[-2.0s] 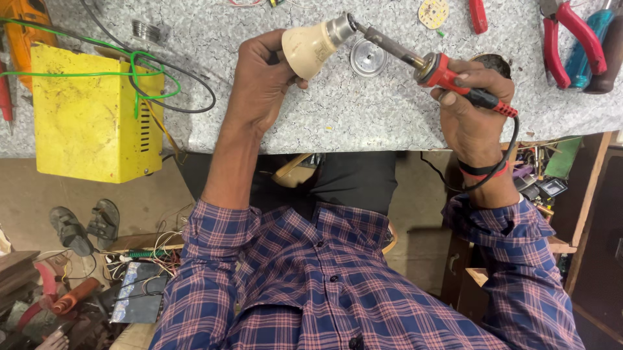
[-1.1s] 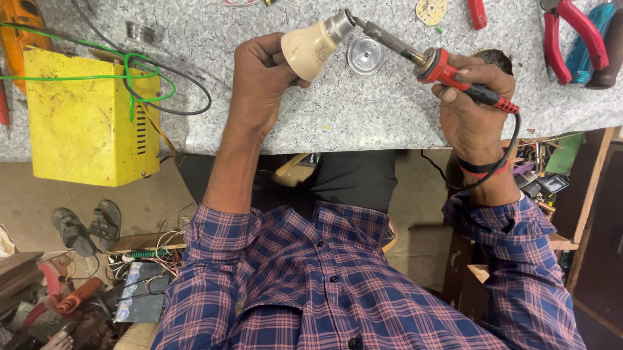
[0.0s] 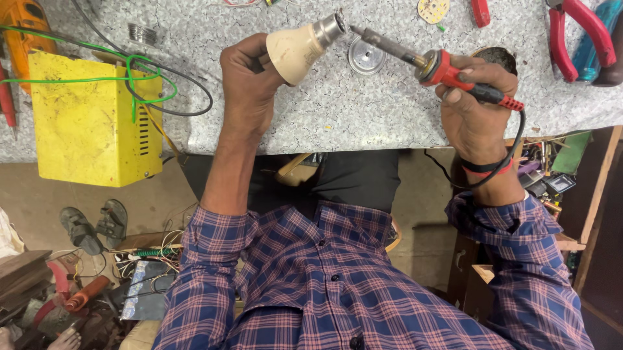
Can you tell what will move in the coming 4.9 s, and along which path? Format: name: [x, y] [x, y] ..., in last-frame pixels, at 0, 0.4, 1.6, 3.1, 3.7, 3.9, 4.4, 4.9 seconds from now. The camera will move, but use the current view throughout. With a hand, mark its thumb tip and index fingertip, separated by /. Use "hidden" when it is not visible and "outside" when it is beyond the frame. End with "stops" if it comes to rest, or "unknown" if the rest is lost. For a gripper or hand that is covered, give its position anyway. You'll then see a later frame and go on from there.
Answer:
cream light bulb housing: [300, 49] [303, 49] [306, 48] [308, 50] [302, 52] [301, 51] [306, 54] [311, 57]
red and black soldering iron: [435, 68] [433, 68] [434, 68] [432, 70] [440, 72] [436, 79] [431, 78] [439, 82]
left hand: [299, 60]/[295, 44] [303, 59]/[298, 44] [303, 59]/[297, 42] [312, 63]/[307, 39] [297, 57]/[299, 44] [298, 57]/[297, 43] [302, 59]/[301, 49] [304, 60]/[309, 47]
right hand: [452, 99]/[466, 79] [449, 98]/[463, 82] [453, 96]/[468, 74] [442, 101]/[454, 84] [457, 97]/[473, 79] [452, 107]/[465, 90] [448, 110]/[460, 88] [447, 110]/[462, 98]

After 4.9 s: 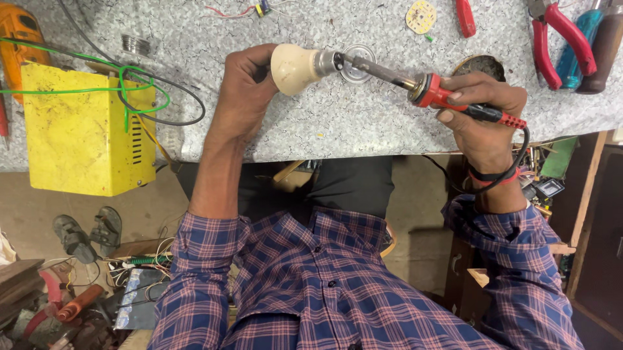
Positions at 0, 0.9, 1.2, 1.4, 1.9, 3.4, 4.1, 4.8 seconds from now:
cream light bulb housing: [303, 66] [304, 66] [314, 68] [316, 61] [342, 70] [308, 59] stops
red and black soldering iron: [428, 90] [421, 94] [432, 86] [438, 75] [433, 72] [428, 87] [429, 85] [430, 80]
left hand: [296, 69]/[300, 57] [277, 64]/[300, 51] [292, 72]/[299, 55] [287, 66]/[297, 47] [327, 82]/[327, 65] [301, 66]/[296, 63] [304, 65]/[305, 57] [305, 62]/[304, 63]
right hand: [436, 117]/[451, 105] [430, 120]/[444, 110] [444, 114]/[459, 97] [451, 103]/[465, 83] [441, 94]/[456, 78] [443, 112]/[453, 88] [437, 115]/[451, 93] [440, 107]/[452, 86]

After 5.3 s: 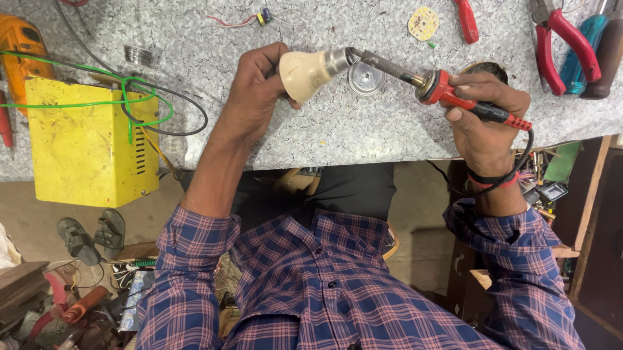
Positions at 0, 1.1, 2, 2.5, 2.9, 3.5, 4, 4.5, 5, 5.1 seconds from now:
cream light bulb housing: [313, 71] [313, 72] [300, 57] [303, 58] [307, 66] [310, 70] [309, 69] [311, 66] stops
red and black soldering iron: [435, 87] [445, 91] [574, 108] [544, 110] [575, 67] [433, 95] stops
left hand: [302, 75]/[297, 79] [303, 75]/[304, 74] [292, 57]/[285, 63] [295, 59]/[287, 65] [301, 66]/[296, 66] [306, 72]/[302, 70] [306, 69]/[305, 67] [309, 66]/[309, 65] [308, 65]/[311, 60] [308, 66]/[311, 60]
right hand: [449, 115]/[460, 98] [459, 113]/[472, 100] [599, 125]/[609, 114] [549, 136]/[556, 117] [594, 95]/[605, 68] [456, 120]/[464, 98] [444, 123]/[456, 103] [449, 118]/[459, 97] [440, 119]/[452, 102] [442, 119]/[454, 102]

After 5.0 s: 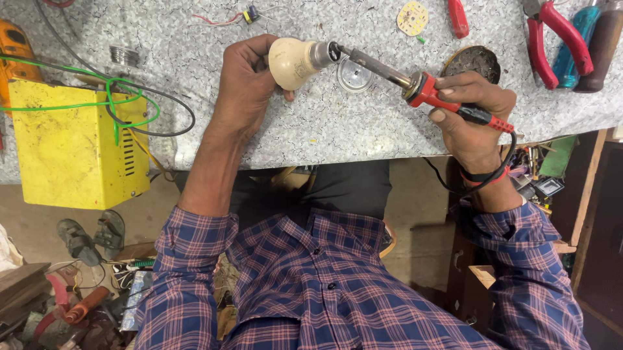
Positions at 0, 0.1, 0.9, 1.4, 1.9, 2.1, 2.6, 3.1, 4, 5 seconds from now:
cream light bulb housing: [301, 60] [300, 60] [300, 63] [297, 66] [298, 65] [300, 64] [302, 59] [303, 59] [300, 51] [315, 40]
red and black soldering iron: [421, 89] [421, 90] [424, 84] [427, 88] [424, 85] [422, 89] [420, 91] [423, 86] [430, 74] [445, 65]
left hand: [297, 63]/[299, 57] [297, 63]/[299, 57] [295, 65]/[290, 68] [291, 66]/[288, 68] [295, 67]/[290, 68] [299, 67]/[297, 64] [300, 62]/[303, 57] [303, 62]/[302, 63] [294, 56]/[290, 61] [326, 61]/[310, 25]
right hand: [432, 115]/[444, 97] [434, 115]/[446, 97] [438, 107]/[450, 89] [444, 113]/[455, 92] [445, 107]/[452, 89] [442, 114]/[449, 93] [437, 118]/[447, 97] [443, 112]/[448, 89] [452, 98]/[457, 80] [495, 82]/[462, 62]

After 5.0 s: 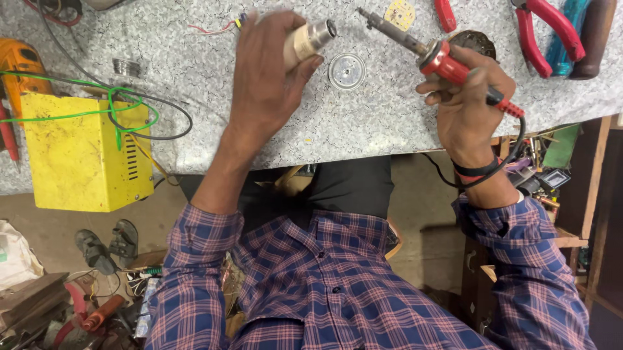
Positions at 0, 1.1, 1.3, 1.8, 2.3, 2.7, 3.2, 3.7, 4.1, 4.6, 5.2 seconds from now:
cream light bulb housing: [306, 42] [306, 71] [307, 69] [309, 68] [308, 68] [309, 68] [306, 65] [309, 63] [306, 62] [313, 66] [309, 56]
red and black soldering iron: [436, 59] [410, 104] [413, 105] [412, 102] [413, 99] [415, 97] [411, 98] [406, 95] [409, 100] [423, 82] [407, 102]
left hand: [317, 62]/[300, 28] [324, 80]/[302, 49] [322, 76]/[300, 48] [316, 69]/[302, 49] [313, 70]/[300, 50] [314, 70]/[301, 50] [314, 67]/[298, 48] [320, 70]/[300, 46] [318, 71]/[301, 42] [320, 71]/[309, 41] [315, 67]/[305, 35]
right hand: [486, 74]/[454, 56] [420, 123]/[428, 105] [421, 125]/[429, 106] [419, 119]/[429, 100] [424, 115]/[430, 100] [425, 116]/[432, 99] [420, 116]/[428, 96] [415, 115]/[423, 98] [417, 119]/[426, 99] [428, 108]/[436, 89] [412, 120]/[423, 103]

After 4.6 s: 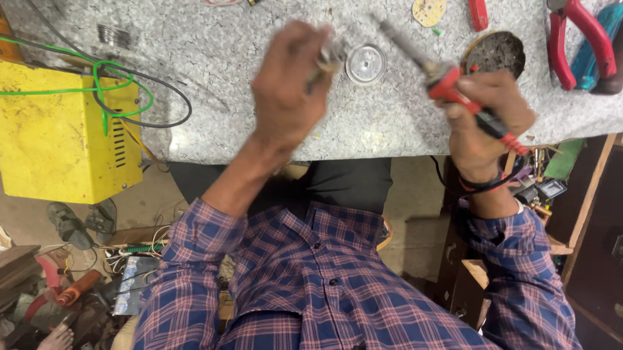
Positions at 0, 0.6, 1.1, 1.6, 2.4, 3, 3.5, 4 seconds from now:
cream light bulb housing: [328, 53] [324, 42] [324, 42] [325, 43] [325, 43] [344, 26] stops
red and black soldering iron: [445, 84] [422, 101] [423, 98] [421, 100] [421, 96] [423, 96] [424, 93] [432, 87]
left hand: [334, 59]/[328, 26] [329, 54]/[324, 18] [332, 56]/[323, 22] [332, 55]/[325, 22] [332, 54]/[327, 18] [348, 39]/[353, 18] [369, 23]/[344, 10] [372, 23]/[340, 17]
right hand: [448, 113]/[457, 93] [426, 121]/[439, 104] [420, 119]/[432, 103] [425, 119]/[437, 103] [427, 116]/[440, 99] [424, 119]/[437, 102] [425, 117]/[441, 99] [438, 113]/[448, 89]

